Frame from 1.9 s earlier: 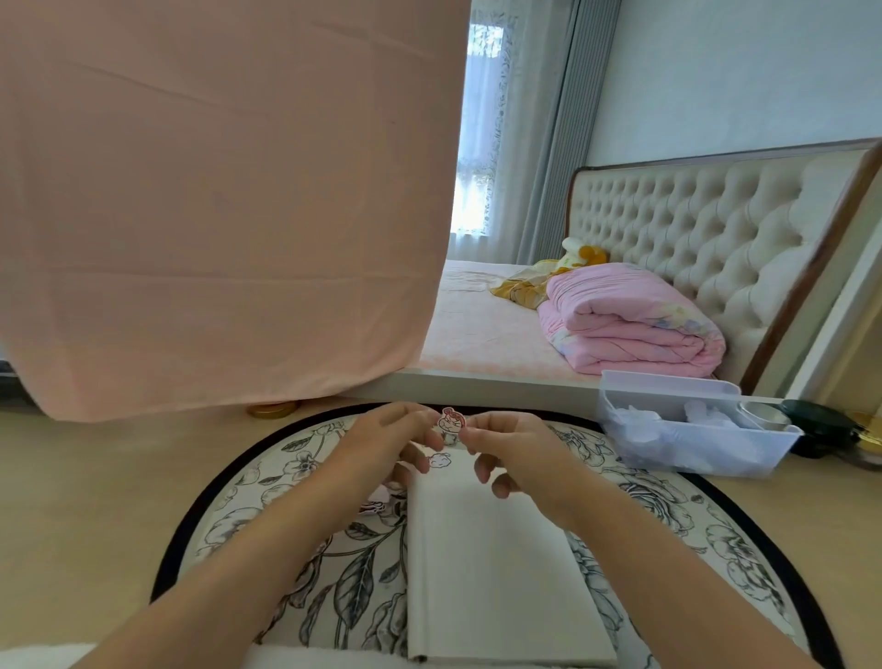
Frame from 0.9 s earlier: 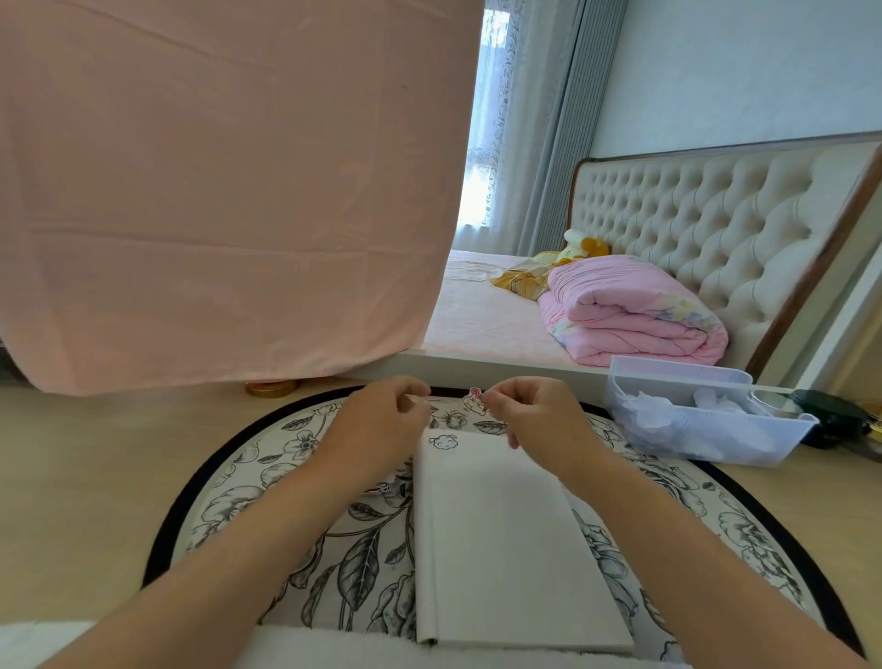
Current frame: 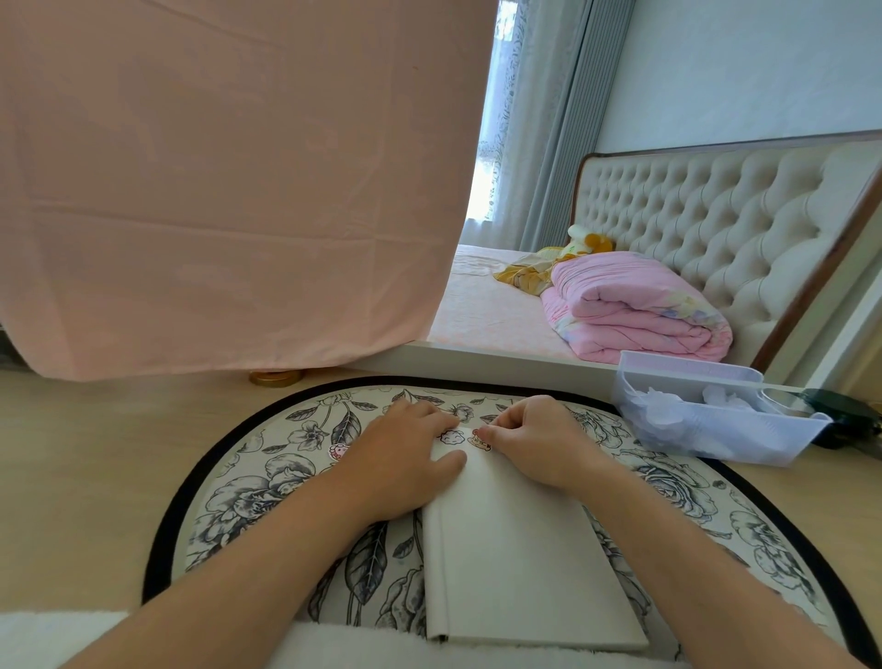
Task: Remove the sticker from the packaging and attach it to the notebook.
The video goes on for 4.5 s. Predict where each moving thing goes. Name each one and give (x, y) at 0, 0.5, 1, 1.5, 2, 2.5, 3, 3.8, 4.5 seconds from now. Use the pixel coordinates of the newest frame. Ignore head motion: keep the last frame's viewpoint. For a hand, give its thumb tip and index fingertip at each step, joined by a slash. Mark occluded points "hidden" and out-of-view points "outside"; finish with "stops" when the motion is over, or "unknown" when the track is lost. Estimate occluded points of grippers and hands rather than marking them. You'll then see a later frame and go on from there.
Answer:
left hand: (463, 444)/(463, 406) (467, 446)/(486, 437) (467, 453)/(489, 443) (468, 448)/(484, 434) (479, 456)/(483, 442) (476, 448)/(466, 453) (359, 433)/(373, 408) (330, 440)/(350, 423) (363, 445)/(359, 432)
right hand: (475, 427)/(501, 450) (481, 431)/(486, 412) (484, 454)/(461, 432) (498, 463)/(476, 445) (491, 465)/(475, 444) (493, 466)/(491, 456) (432, 442)/(412, 415) (384, 421)/(373, 425) (381, 437)/(376, 436)

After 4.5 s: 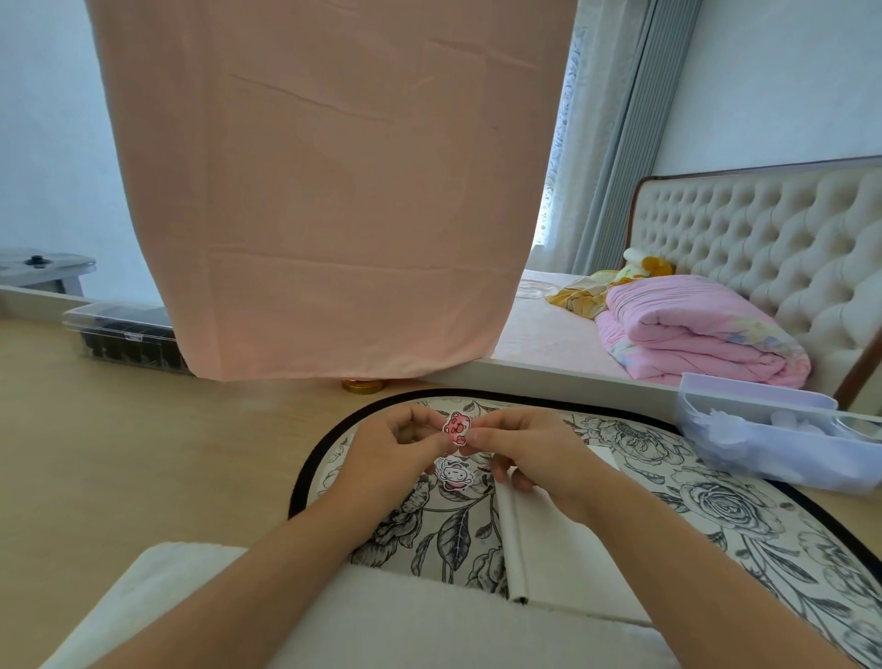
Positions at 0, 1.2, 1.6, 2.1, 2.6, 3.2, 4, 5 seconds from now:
pink cartoon sticker: (458, 428) (562, 414) (556, 416) (551, 415) (547, 414) (546, 424) (547, 420) (553, 411)
left hand: (452, 440)/(448, 430) (558, 403)/(559, 404) (554, 413)/(559, 425) (556, 411)/(559, 423) (548, 411)/(553, 423) (547, 422)/(553, 437) (551, 415)/(551, 430) (550, 406)/(553, 412)
right hand: (466, 434)/(461, 434) (573, 407)/(566, 414) (563, 414)/(568, 422) (558, 408)/(558, 421) (563, 407)/(551, 421) (558, 417)/(556, 433) (562, 416)/(560, 435) (561, 407)/(552, 415)

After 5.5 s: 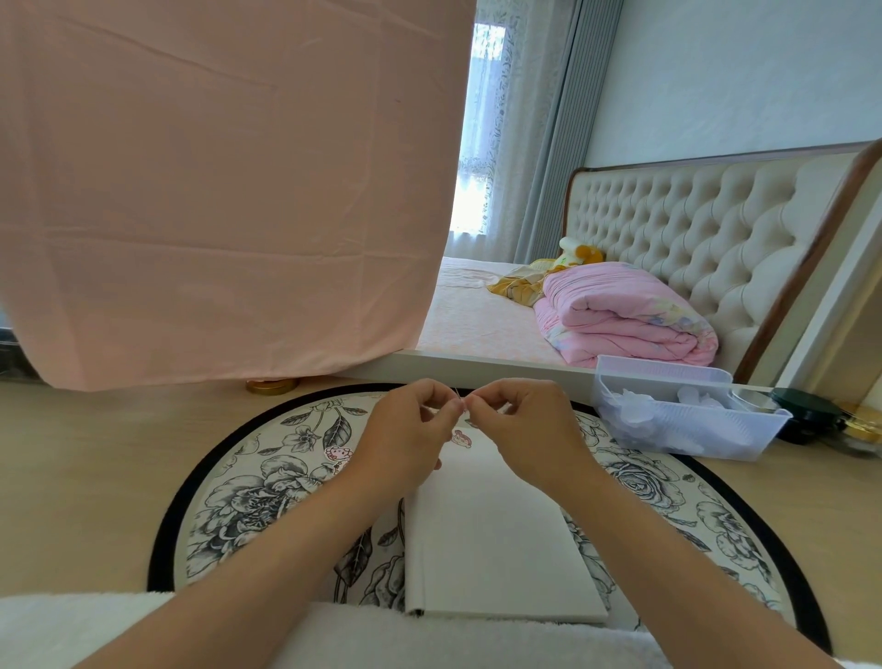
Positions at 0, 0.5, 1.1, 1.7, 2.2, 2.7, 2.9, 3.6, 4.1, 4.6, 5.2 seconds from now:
pink cartoon sticker: (463, 403) (465, 395) (528, 379) (573, 383) (507, 391) (470, 379) (453, 384) (440, 404) (451, 406) (448, 400) (443, 452)
sticker backing paper: hidden hidden (532, 378) (643, 375) hidden hidden hidden hidden hidden hidden hidden
left hand: (458, 397)/(462, 409) (463, 396)/(466, 402) (532, 376)/(527, 385) (562, 384)/(564, 398) (494, 392)/(503, 406) (442, 368)/(458, 391) (426, 394)/(435, 397) (435, 411)/(432, 426) (444, 410)/(440, 429) (439, 403)/(440, 419) (437, 464)/(433, 406)
right hand: (472, 397)/(462, 406) (469, 397)/(469, 404) (531, 375)/(529, 385) (645, 376)/(645, 366) (506, 398)/(509, 391) (481, 377)/(482, 387) (462, 375)/(460, 396) (445, 391)/(449, 410) (456, 396)/(457, 407) (459, 392)/(459, 404) (443, 439)/(454, 458)

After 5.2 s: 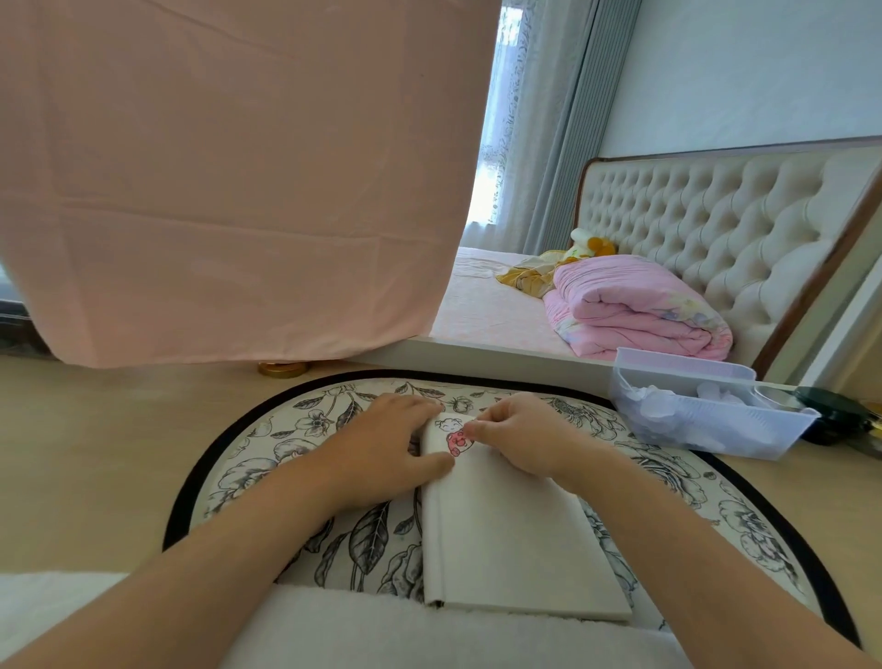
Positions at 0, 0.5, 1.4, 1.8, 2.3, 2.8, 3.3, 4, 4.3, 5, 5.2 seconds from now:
left hand: (454, 453)/(449, 394) (453, 454)/(446, 396) (451, 451)/(463, 445) (453, 450)/(465, 442) (450, 449)/(452, 446) (455, 452)/(456, 444) (457, 457)/(463, 452) (348, 422)/(373, 406) (338, 424)/(359, 396) (359, 428)/(367, 416) (360, 426)/(374, 417)
right hand: (459, 428)/(470, 447) (456, 427)/(470, 450) (479, 439)/(452, 424) (478, 460)/(448, 433) (479, 464)/(455, 429) (482, 466)/(454, 438) (482, 466)/(456, 437) (450, 437)/(425, 417) (374, 435)/(373, 415) (365, 450)/(373, 426) (375, 467)/(382, 448)

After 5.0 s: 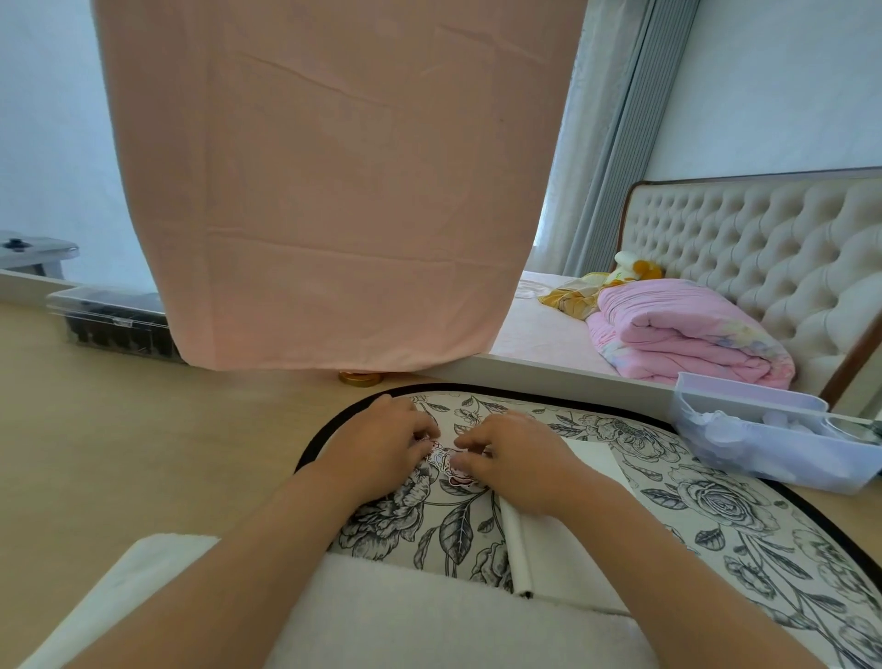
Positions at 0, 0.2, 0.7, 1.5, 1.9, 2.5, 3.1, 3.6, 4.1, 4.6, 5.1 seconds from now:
white cartoon sticker: (453, 468) (456, 467) (470, 439) (473, 420) (501, 416) (568, 416) (561, 416) (550, 412) stops
left hand: (438, 435)/(444, 425) (440, 433)/(451, 426) (467, 453)/(459, 441) (473, 411)/(469, 397) (511, 416)/(508, 412) (573, 407)/(573, 409) (563, 417)/(568, 425) (570, 410)/(571, 419) (554, 411)/(560, 420) (558, 416)/(561, 426) (558, 417)/(561, 427)
right hand: (448, 454)/(451, 434) (456, 471)/(460, 454) (472, 435)/(473, 437) (481, 411)/(477, 409) (504, 423)/(501, 422) (582, 407)/(577, 415) (570, 417)/(577, 426) (571, 411)/(564, 421) (570, 406)/(557, 420) (568, 413)/(563, 429) (566, 417)/(561, 431)

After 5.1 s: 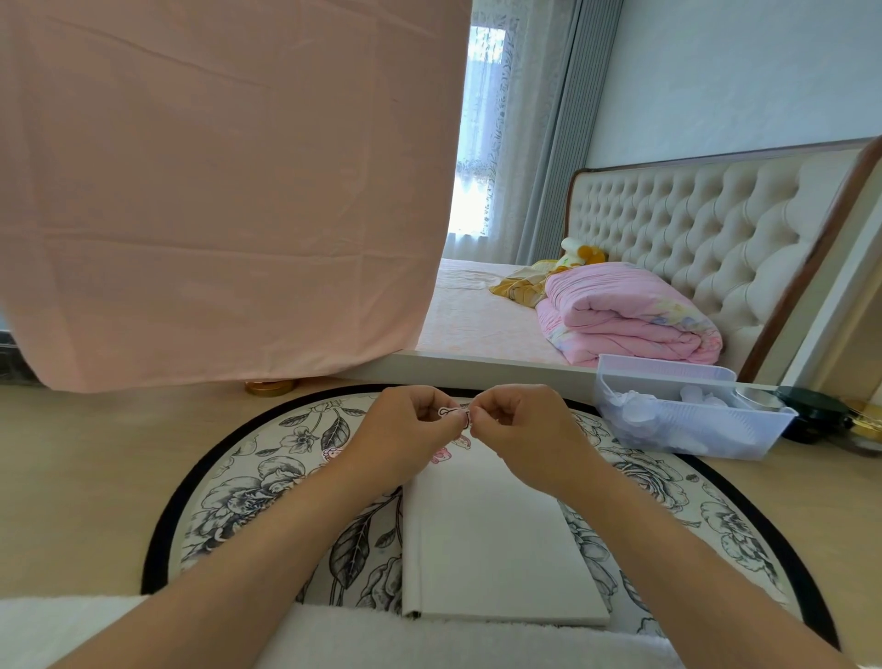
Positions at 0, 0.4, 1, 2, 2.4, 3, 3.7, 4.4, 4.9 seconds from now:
white cartoon sticker: (456, 412) (455, 406) (469, 409) (465, 402) (494, 384) (573, 367) (522, 384) (481, 415) (472, 398)
sticker backing paper: hidden hidden hidden hidden (499, 377) (615, 364) hidden hidden hidden
left hand: (463, 413)/(465, 424) (466, 406)/(459, 401) (468, 407)/(464, 412) (468, 402)/(467, 410) (483, 382)/(499, 389) (560, 364)/(567, 376) (515, 388)/(515, 402) (461, 385)/(474, 397) (463, 393)/(471, 408)
right hand: (473, 412)/(466, 427) (479, 404)/(469, 421) (475, 403)/(468, 418) (468, 401)/(466, 405) (499, 377)/(497, 392) (630, 358)/(623, 369) (529, 357)/(530, 391) (491, 404)/(490, 428) (484, 393)/(484, 409)

